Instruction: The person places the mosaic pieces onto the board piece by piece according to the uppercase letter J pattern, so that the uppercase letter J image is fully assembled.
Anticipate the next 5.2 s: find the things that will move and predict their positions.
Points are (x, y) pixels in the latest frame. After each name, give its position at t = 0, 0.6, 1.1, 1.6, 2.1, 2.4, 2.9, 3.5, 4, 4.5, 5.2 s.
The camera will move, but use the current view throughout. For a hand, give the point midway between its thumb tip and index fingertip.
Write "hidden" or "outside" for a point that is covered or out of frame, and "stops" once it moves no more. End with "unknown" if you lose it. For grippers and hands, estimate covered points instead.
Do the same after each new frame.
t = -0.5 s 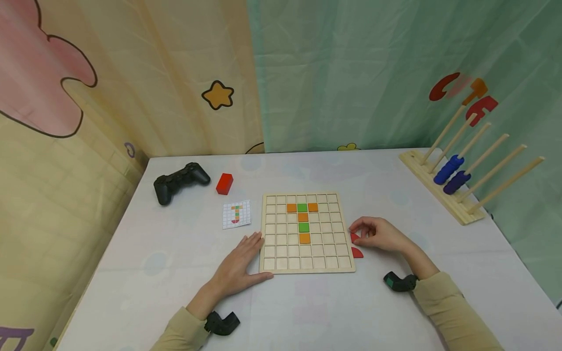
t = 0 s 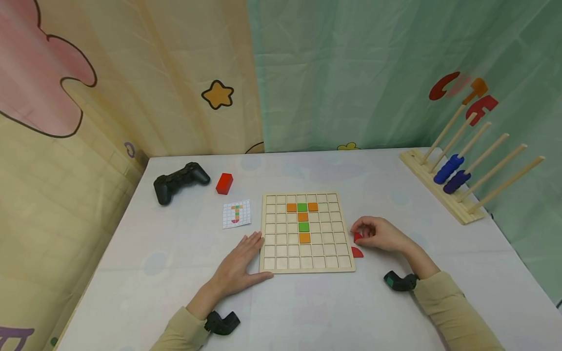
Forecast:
red quarter-circle mosaic piece: (357, 237) (342, 234) (311, 243) (304, 249) stops
right hand: (353, 239) (341, 236) (313, 242) (305, 250) (309, 247) (330, 239) (353, 241) (355, 249) (355, 253) (354, 253) (356, 247)

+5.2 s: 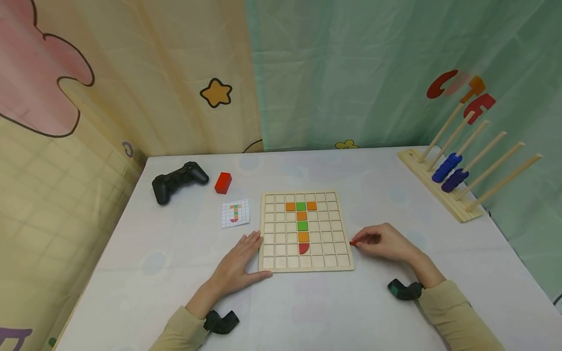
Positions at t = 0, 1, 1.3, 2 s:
red quarter-circle mosaic piece: (354, 243) (299, 241) (291, 243) (293, 244)
right hand: (355, 246) (295, 242) (286, 243) (287, 245)

